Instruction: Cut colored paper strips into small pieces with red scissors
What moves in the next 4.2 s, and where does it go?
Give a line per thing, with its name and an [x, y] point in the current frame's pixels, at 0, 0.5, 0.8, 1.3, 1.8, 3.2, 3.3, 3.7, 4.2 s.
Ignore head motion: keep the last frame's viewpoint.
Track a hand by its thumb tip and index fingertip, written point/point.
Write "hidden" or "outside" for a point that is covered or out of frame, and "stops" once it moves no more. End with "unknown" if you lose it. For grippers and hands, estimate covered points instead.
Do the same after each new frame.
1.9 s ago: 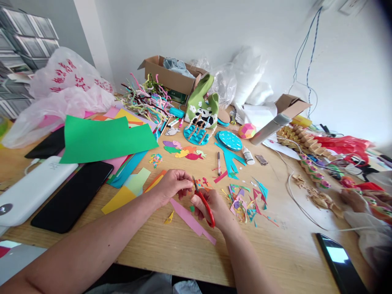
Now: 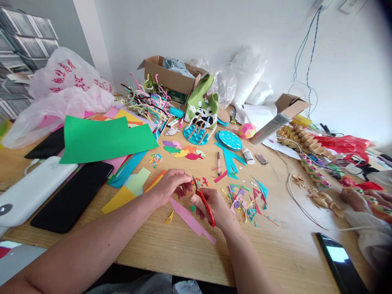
red-handled scissors: [203, 199] [202, 199] [203, 199] [224, 187] [230, 183] [216, 188] [216, 188] [219, 187] [214, 189]
left hand: [193, 179]/[192, 184] [194, 183]/[191, 184] [195, 184]/[192, 184] [193, 181]/[190, 181] [195, 183]/[192, 183] [197, 187]/[198, 188] [197, 186]/[198, 187] [200, 187]/[198, 191] [201, 187]/[198, 190]
right hand: [186, 199]/[197, 206] [187, 199]/[196, 206] [187, 199]/[193, 206] [218, 176]/[212, 194] [236, 169]/[221, 179] [199, 186]/[202, 186] [199, 186]/[202, 186] [202, 183]/[205, 183] [198, 185]/[202, 187]

